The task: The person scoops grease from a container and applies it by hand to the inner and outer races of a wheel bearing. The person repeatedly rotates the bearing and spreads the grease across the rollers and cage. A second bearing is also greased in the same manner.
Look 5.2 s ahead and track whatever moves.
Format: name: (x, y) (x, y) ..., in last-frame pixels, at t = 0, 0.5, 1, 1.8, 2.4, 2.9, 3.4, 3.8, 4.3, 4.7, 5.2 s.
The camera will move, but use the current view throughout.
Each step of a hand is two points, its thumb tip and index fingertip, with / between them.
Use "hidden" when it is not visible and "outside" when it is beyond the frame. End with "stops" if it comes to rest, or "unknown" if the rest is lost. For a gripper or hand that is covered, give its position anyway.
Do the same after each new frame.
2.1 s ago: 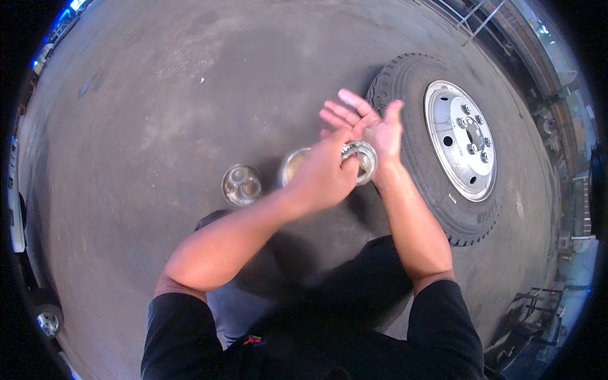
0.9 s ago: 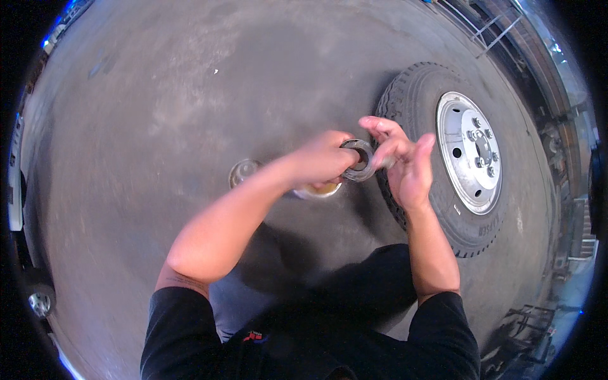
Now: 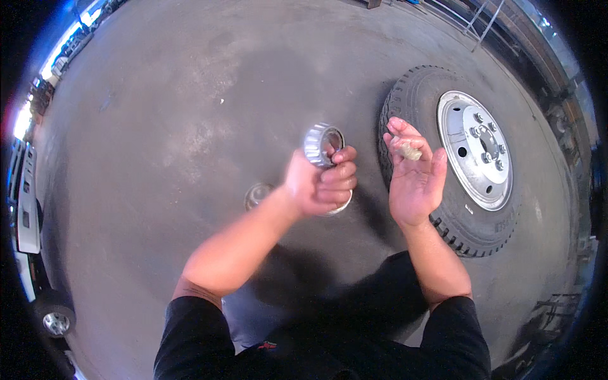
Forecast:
steel tapered roller bearing: (324, 145) (310, 157) (316, 154) (360, 159) (312, 155) (352, 170) (349, 169) (349, 167) (363, 162) (363, 177) (356, 168)
left hand: (334, 142)/(333, 157) (323, 150)/(319, 174) (322, 150)/(328, 167) (355, 168)/(347, 153) (322, 154)/(331, 166) (350, 162)/(355, 174) (342, 160)/(346, 184) (340, 156)/(357, 176) (361, 168)/(357, 154) (356, 172)/(360, 160) (352, 168)/(362, 152)
right hand: (443, 151)/(397, 145) (430, 158)/(392, 139) (415, 155)/(389, 124) (370, 155)/(420, 114) (391, 181)/(435, 123) (384, 204)/(375, 134) (384, 204)/(363, 135) (379, 208)/(364, 144) (418, 130)/(366, 119) (410, 122)/(355, 118) (416, 142)/(350, 118)

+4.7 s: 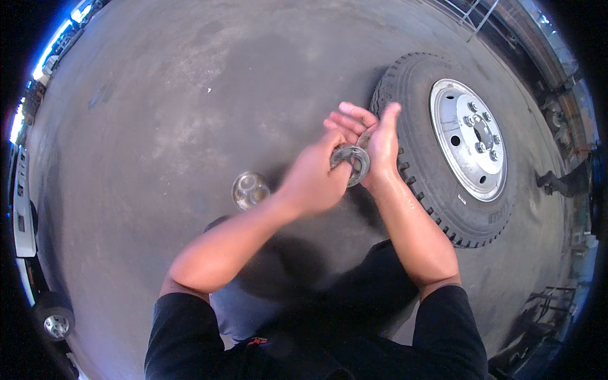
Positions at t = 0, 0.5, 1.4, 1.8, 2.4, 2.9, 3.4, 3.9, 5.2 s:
steel tapered roller bearing: (350, 165) (343, 156) (343, 150) (351, 162) (336, 146) (350, 152) (342, 149) (336, 161) (353, 166)
left hand: (341, 160)/(346, 148) (338, 156)/(348, 140) (339, 148)/(350, 137) (345, 157)/(353, 141) (335, 144)/(338, 137) (340, 148)/(347, 139) (341, 149)/(340, 142) (335, 160)/(336, 150) (346, 171)/(352, 148)
right hand: (400, 108)/(342, 104) (406, 129)/(336, 104) (394, 113)/(329, 108) (395, 101)/(348, 99) (407, 109)/(343, 96) (425, 105)/(348, 82) (407, 135)/(346, 130) (372, 151)/(341, 154) (380, 108)/(349, 112)

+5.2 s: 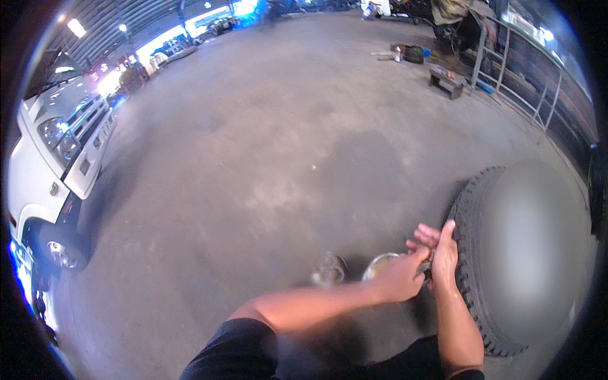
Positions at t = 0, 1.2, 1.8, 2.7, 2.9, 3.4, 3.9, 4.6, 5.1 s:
steel tapered roller bearing: (425, 269) (418, 274) (416, 260) (414, 262) (412, 270) (418, 274) (396, 243) (405, 255) (417, 262)
left hand: (419, 271)/(428, 254) (416, 270)/(422, 261) (414, 258)/(422, 248) (413, 261)/(416, 255) (412, 275)/(414, 266) (419, 277)/(426, 270) (406, 241)/(404, 253) (404, 254)/(408, 259) (412, 268)/(411, 256)
right hand: (455, 224)/(430, 224) (456, 224)/(422, 224) (470, 228)/(430, 212) (462, 249)/(430, 233) (435, 267)/(418, 263) (473, 236)/(424, 255) (501, 264)/(443, 266) (463, 257)/(460, 224) (425, 264)/(438, 226)

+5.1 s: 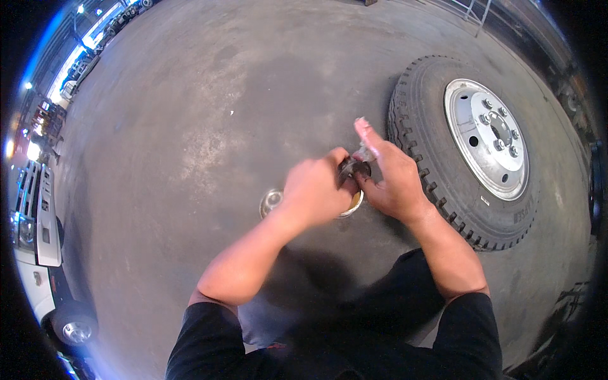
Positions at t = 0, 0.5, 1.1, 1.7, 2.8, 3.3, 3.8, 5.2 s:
steel tapered roller bearing: (353, 170) (315, 158) (351, 178) (338, 159) (356, 167) (364, 169) (363, 162) (372, 176)
left hand: (350, 179)/(345, 166) (321, 161)/(346, 167) (351, 170)/(359, 172) (339, 159)/(345, 159) (356, 168)/(364, 153) (357, 167)/(363, 154) (362, 163)/(372, 148) (361, 177)/(372, 160)
right hand: (365, 170)/(362, 121) (424, 158)/(407, 103) (407, 178)/(355, 123) (414, 148)/(366, 128) (400, 122)/(346, 119) (406, 113)/(358, 114) (410, 119)/(355, 116) (408, 112)/(354, 118)

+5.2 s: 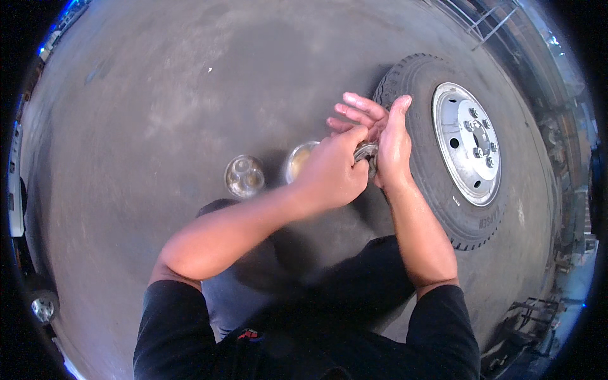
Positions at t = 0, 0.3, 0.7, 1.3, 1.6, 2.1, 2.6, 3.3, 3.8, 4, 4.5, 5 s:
steel tapered roller bearing: (366, 157) (362, 155) (354, 158) (349, 160) (347, 147) (358, 154) (359, 167) (358, 158) (358, 166) (358, 162) stops
left hand: (355, 155)/(368, 140) (356, 147)/(367, 136) (358, 157)/(360, 148) (351, 165)/(353, 161) (345, 146)/(356, 152) (357, 151)/(363, 136) (351, 161)/(357, 147) (352, 156)/(361, 141) (356, 160)/(366, 152) (353, 160)/(364, 154) (352, 163)/(357, 147) (353, 156)/(364, 147)
right hand: (415, 101)/(354, 94) (433, 101)/(357, 79) (425, 126)/(366, 109) (439, 156)/(362, 156) (385, 156)/(370, 106) (427, 127)/(375, 103) (420, 103)/(354, 86) (403, 105)/(345, 103) (428, 108)/(345, 89) (402, 116)/(333, 108) (389, 102)/(340, 117) (404, 108)/(337, 99)

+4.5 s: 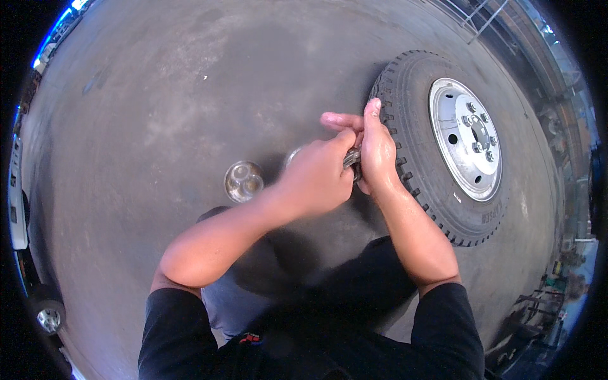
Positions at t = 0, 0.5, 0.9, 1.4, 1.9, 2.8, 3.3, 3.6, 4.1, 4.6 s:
steel tapered roller bearing: (352, 161) (350, 160) (353, 159) (352, 163) (344, 173) (324, 133) (288, 136) (326, 143) (336, 145) (292, 104)
left hand: (345, 165)/(351, 149) (346, 158)/(357, 148) (345, 164)/(354, 144) (347, 157)/(358, 148) (343, 178)/(345, 158) (331, 138)/(338, 139) (297, 140)/(302, 161) (331, 141)/(330, 132) (327, 150)/(322, 124) (301, 103)/(311, 107)
right hand: (380, 101)/(333, 119) (395, 107)/(328, 101) (392, 103)/(345, 98) (396, 102)/(325, 101) (385, 159)/(346, 160) (451, 133)/(373, 151) (449, 144)/(382, 111) (359, 149)/(395, 85) (351, 145)/(366, 95) (313, 146)/(317, 137)

